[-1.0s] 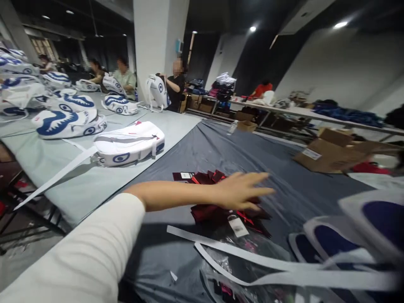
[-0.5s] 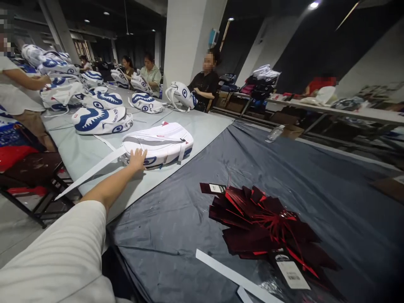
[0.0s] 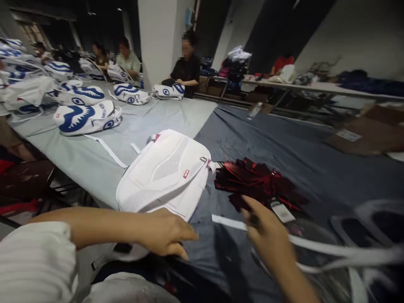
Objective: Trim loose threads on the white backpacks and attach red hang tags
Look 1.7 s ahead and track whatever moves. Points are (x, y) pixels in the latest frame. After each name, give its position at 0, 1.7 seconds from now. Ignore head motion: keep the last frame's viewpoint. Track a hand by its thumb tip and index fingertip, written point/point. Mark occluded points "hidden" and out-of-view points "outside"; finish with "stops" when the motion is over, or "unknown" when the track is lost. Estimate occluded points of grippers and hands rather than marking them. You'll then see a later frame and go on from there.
white backpack with mesh back panel: (165, 177) outside
left hand: (184, 246)/(193, 229) (206, 207)/(199, 187)
right hand: (240, 205)/(235, 193) (200, 272)/(205, 260)

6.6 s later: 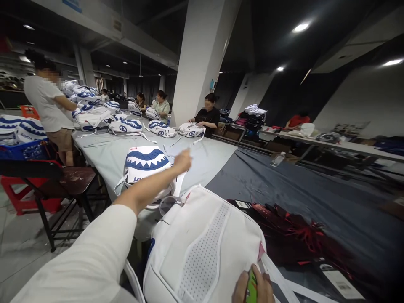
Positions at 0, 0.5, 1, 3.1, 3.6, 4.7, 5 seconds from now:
white backpack with mesh back panel: (205, 252) (210, 243) (208, 256) (214, 241) (208, 252) (183, 297) (181, 278)
green pen-shaped tool with black end: (252, 288) (261, 298) outside hidden (284, 287) (200, 273) (208, 283)
left hand: (210, 172)/(211, 166) (256, 280)/(253, 272) (247, 271)/(248, 268) (245, 269)/(245, 271) (238, 252)/(241, 247) (196, 229)/(211, 216) (192, 238)/(216, 219)

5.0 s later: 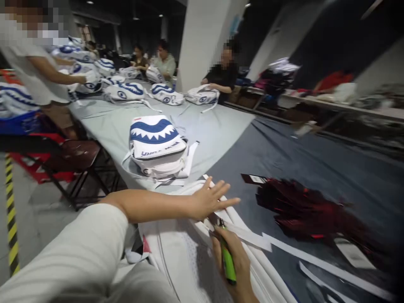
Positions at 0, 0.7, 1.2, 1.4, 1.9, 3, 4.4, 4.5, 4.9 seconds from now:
white backpack with mesh back panel: (196, 248) (206, 258) (197, 239) (199, 239) (203, 240) (199, 240) (207, 255) stops
green pen-shaped tool with black end: (227, 259) (250, 238) (224, 217) (224, 218) (241, 235) (226, 229) (210, 221) (210, 221) (215, 224)
left hand: (205, 212)/(234, 197) (211, 213)/(224, 187) (209, 209)/(225, 188) (210, 210)/(226, 189) (211, 208)/(227, 189) (210, 207)/(225, 189) (192, 206)/(217, 183) (191, 204)/(217, 183) (191, 196)/(216, 183)
right hand: (214, 237)/(212, 227) (236, 218)/(240, 207) (226, 220)/(227, 202) (223, 218)/(226, 201) (231, 229)/(231, 223) (217, 225)/(213, 218) (204, 218)/(200, 209) (204, 218)/(200, 209) (208, 221)/(205, 211)

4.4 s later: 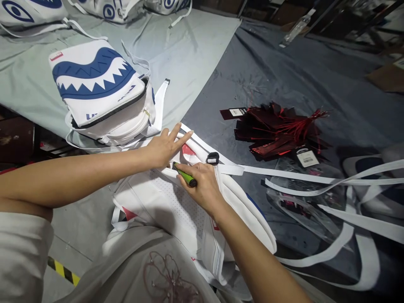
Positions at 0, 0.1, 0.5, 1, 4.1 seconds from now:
white backpack with mesh back panel: (186, 206) (186, 206) (187, 206) (192, 206) (167, 198)
left hand: (167, 165)/(190, 132) (166, 163)/(191, 132) (163, 156)/(189, 132) (156, 157)/(185, 133) (161, 148)/(169, 125)

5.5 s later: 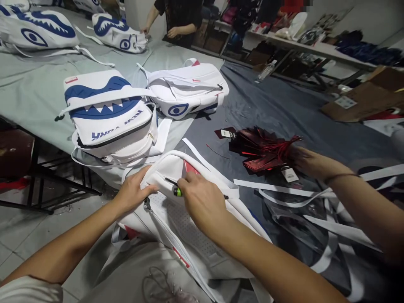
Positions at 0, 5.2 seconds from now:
white backpack with mesh back panel: (186, 219) (156, 193)
green pen-shaped tool with black end: (176, 189) (220, 218)
right hand: (189, 185)/(182, 187) (213, 220)/(217, 219)

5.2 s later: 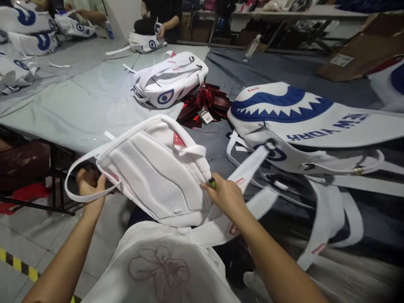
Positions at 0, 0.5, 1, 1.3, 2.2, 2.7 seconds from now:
white backpack with mesh back panel: (155, 173) (165, 172) (169, 166) (167, 162) (158, 157) (156, 157)
green pen-shaped tool with black end: (212, 183) (212, 171) (215, 172) (231, 166) (210, 158) (209, 156)
right hand: (206, 185)/(210, 185) (206, 173)/(212, 172) (207, 173)/(212, 171) (220, 149)/(215, 149) (197, 155)/(198, 156) (196, 153)/(197, 155)

